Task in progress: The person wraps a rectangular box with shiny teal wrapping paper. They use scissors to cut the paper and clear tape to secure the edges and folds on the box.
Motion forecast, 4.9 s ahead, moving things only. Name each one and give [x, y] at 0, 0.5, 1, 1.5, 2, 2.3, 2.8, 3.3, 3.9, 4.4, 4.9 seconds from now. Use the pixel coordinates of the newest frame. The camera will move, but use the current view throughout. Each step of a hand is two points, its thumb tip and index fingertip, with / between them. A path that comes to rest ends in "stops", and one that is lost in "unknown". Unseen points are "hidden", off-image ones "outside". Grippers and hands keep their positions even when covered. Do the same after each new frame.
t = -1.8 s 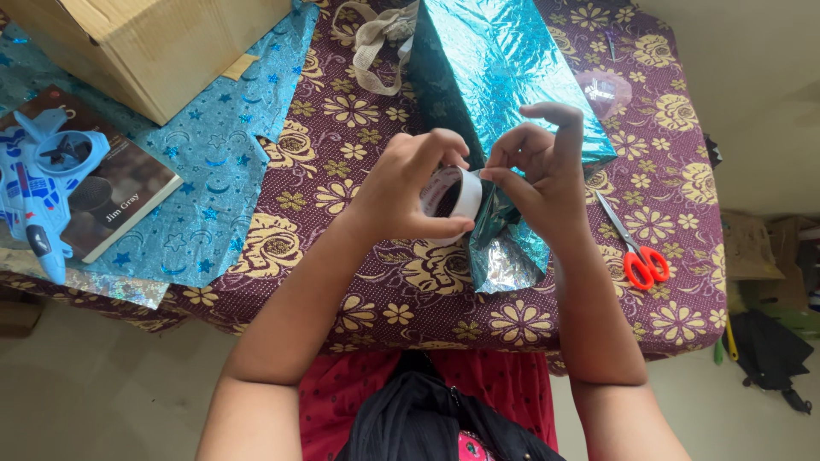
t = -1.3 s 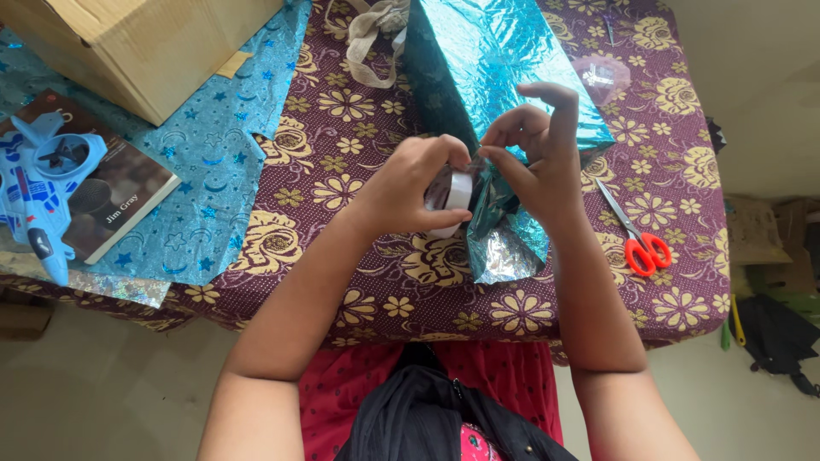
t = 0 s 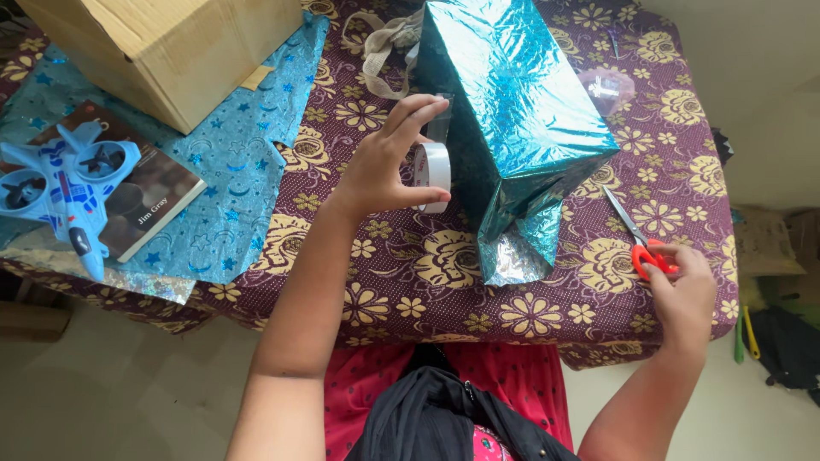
roll of clear tape: [433, 175] [426, 178] [422, 172] [422, 172] [424, 171] [424, 171] [417, 166] [394, 158] [396, 184] [387, 179] [387, 179]
orange-handled scissors: [642, 239] [645, 239] [617, 201] [531, 164] [512, 156] [505, 152] [523, 147] [629, 215] [633, 244] [626, 239] [626, 239]
left hand: [452, 199]/[443, 104] [445, 213]/[433, 103] [441, 217]/[437, 107] [445, 224]/[439, 109] [446, 223]/[443, 108] [444, 222]/[445, 108] [440, 214]/[434, 99] [413, 196]/[408, 85] [421, 208]/[408, 114] [490, 226]/[486, 148] [538, 292]/[564, 226]
right hand: [647, 265]/[657, 244] [658, 266]/[686, 227] [625, 227]/[636, 184] [553, 186]/[544, 160] [538, 175]/[524, 151] [530, 170]/[517, 149] [540, 159]/[532, 143] [647, 240]/[647, 217] [651, 264]/[661, 250] [611, 243]/[623, 234] [545, 260]/[566, 240]

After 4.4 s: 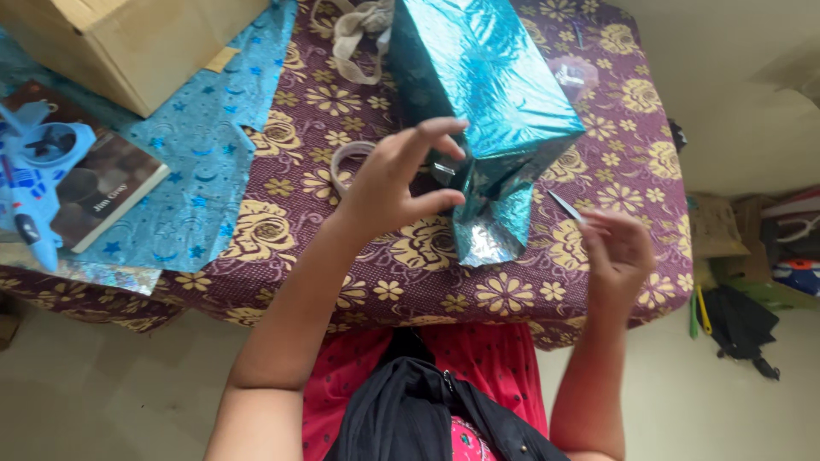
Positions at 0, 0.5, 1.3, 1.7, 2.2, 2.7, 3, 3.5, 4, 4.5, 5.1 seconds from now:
left hand: [467, 205]/[463, 126] [515, 271]/[540, 205] [504, 133]/[577, 101] [501, 139]/[568, 102] [504, 137]/[571, 107] [512, 141]/[573, 110] [511, 140]/[574, 109] [513, 153]/[573, 111] [513, 149]/[572, 107] [514, 149]/[572, 107] [511, 155]/[569, 111]
right hand: [584, 224]/[596, 214] [521, 242]/[541, 220] [526, 227]/[534, 224] [534, 223]/[537, 220] [534, 207]/[529, 192] [528, 218]/[519, 196] [523, 219]/[517, 203] [528, 180]/[526, 176] [525, 162]/[534, 159] [526, 162]/[534, 158] [520, 154]/[542, 152]

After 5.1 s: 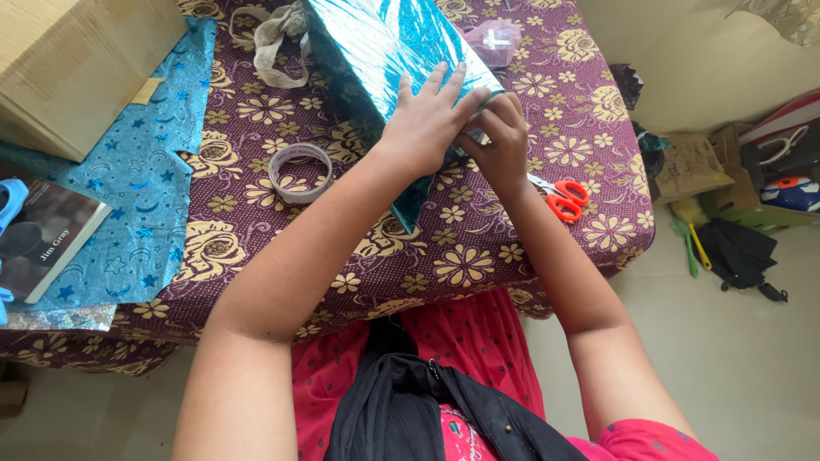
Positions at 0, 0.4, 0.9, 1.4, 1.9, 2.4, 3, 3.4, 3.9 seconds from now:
left hand: [444, 138]/[486, 85] [465, 137]/[475, 76] [445, 125]/[474, 80] [438, 119]/[470, 79] [444, 121]/[472, 78] [448, 123]/[472, 83] [452, 139]/[448, 148] [453, 136]/[453, 137] [451, 135]/[451, 135]
right hand: [449, 135]/[469, 129] [452, 129]/[488, 113] [454, 127]/[499, 107] [509, 159]/[523, 150] [478, 152]/[498, 150] [470, 154]/[493, 147] [490, 147]/[509, 150] [472, 143]/[495, 142] [470, 137]/[493, 137]

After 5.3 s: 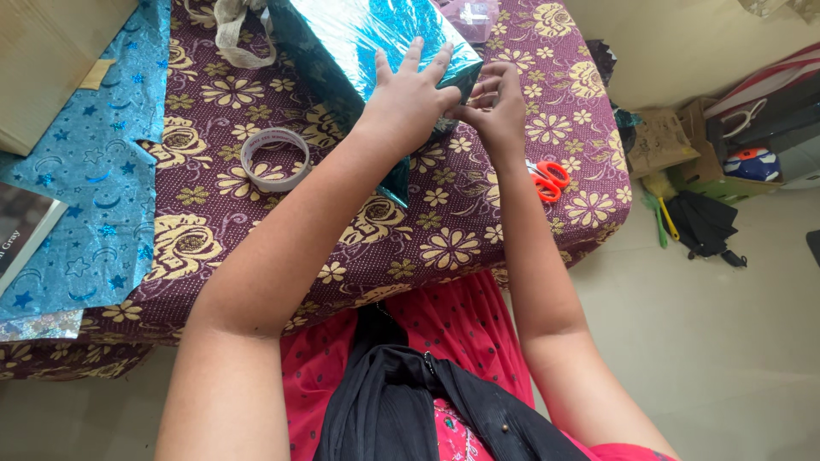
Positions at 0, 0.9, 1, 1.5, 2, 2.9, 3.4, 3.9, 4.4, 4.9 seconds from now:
left hand: [431, 110]/[439, 104] [437, 111]/[475, 49] [437, 105]/[476, 50] [416, 109]/[411, 60] [367, 141]/[351, 113] [397, 114]/[419, 62] [405, 121]/[424, 57] [414, 127]/[440, 71] [412, 87]/[435, 48] [422, 95]/[449, 31]
right hand: [444, 112]/[481, 77] [437, 120]/[484, 36] [439, 110]/[492, 32] [432, 164]/[433, 142] [426, 177]/[428, 137] [436, 162]/[439, 154] [423, 172]/[413, 137] [403, 177]/[407, 139] [426, 177]/[414, 137] [359, 183]/[393, 150]

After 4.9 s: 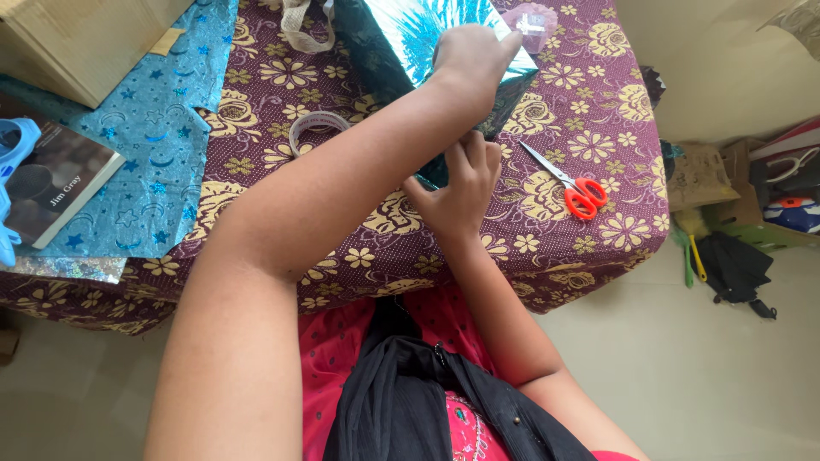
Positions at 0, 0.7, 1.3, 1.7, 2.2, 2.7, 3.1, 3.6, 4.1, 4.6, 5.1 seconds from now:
left hand: [469, 92]/[506, 32] [469, 92]/[510, 32] [469, 102]/[511, 32] [470, 114]/[505, 44] [465, 123]/[497, 62] [456, 111]/[496, 63] [453, 106]/[497, 66] [461, 109]/[496, 62] [458, 116]/[495, 65] [465, 127]/[497, 65] [471, 130]/[492, 74]
right hand: [403, 166]/[441, 138] [435, 173]/[464, 155] [470, 140]/[478, 135] [471, 128]/[480, 126] [472, 126]/[477, 123] [483, 153]/[496, 128] [484, 140]/[504, 126] [503, 122]/[519, 121] [478, 143]/[484, 136] [478, 138]/[488, 139] [476, 134]/[502, 137]

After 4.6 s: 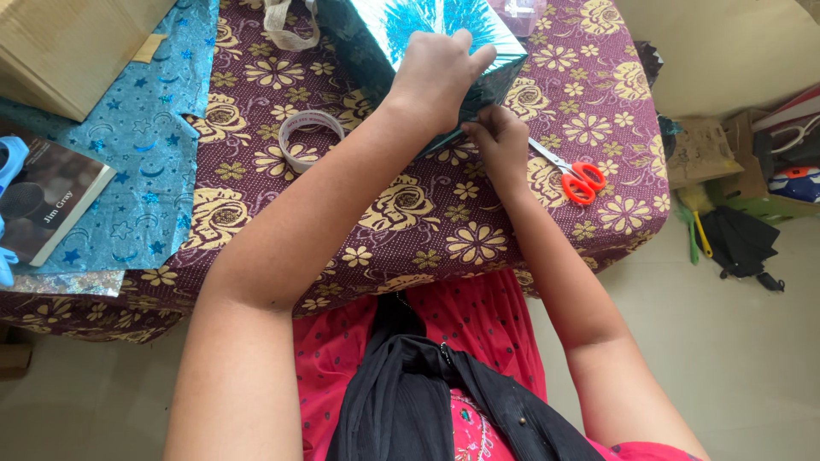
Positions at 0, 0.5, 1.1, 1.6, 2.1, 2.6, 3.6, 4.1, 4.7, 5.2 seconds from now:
roll of clear tape: [311, 140] [311, 140] [311, 140] [311, 140] [298, 141] [299, 90] outside outside outside outside
left hand: [451, 116]/[480, 50] [457, 119]/[475, 60] [447, 113]/[460, 60] [453, 111]/[459, 53] [309, 173]/[301, 154] [304, 107]/[306, 100] [398, 18]/[417, 14] [409, 35]/[426, 30] [398, 28]/[420, 21] [418, 48]/[433, 33]
right hand: [466, 126]/[477, 127] [464, 123]/[491, 124] [452, 148]/[457, 142] [474, 130]/[472, 126] [536, 169]/[541, 164] [404, 124]/[408, 79] [464, 13]/outside [423, 31]/outside [463, 14]/outside [416, 39]/[429, 4]

